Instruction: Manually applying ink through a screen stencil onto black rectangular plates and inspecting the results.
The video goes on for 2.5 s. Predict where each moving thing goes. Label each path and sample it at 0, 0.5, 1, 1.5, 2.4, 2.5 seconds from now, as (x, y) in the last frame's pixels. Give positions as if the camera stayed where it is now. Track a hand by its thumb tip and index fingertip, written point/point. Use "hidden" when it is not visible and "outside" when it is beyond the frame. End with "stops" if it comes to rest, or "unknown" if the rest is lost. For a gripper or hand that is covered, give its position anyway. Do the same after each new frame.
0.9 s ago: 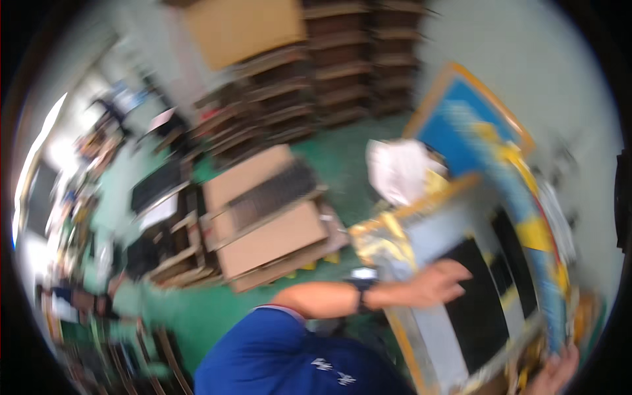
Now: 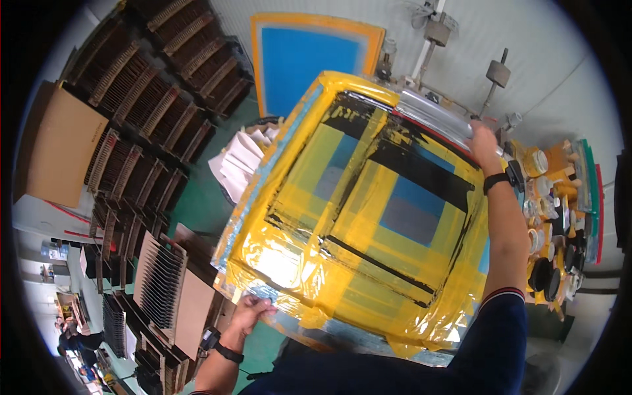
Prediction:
yellow-taped screen printing frame: (370, 212) (371, 214) (383, 226) stops
metal-handled squeegee: (436, 118) (409, 185) (372, 280) (372, 283) (417, 189) (417, 188)
left hand: (268, 300)/(270, 300) (268, 294)/(270, 296) (307, 283)/(309, 273) (320, 254)/(336, 249) (368, 167)/(374, 168) (369, 165)/(376, 167)
right hand: (468, 139)/(470, 125) (443, 212)/(441, 196) (404, 300)/(402, 286) (412, 307)/(414, 299) (458, 221)/(454, 217) (459, 218)/(455, 215)

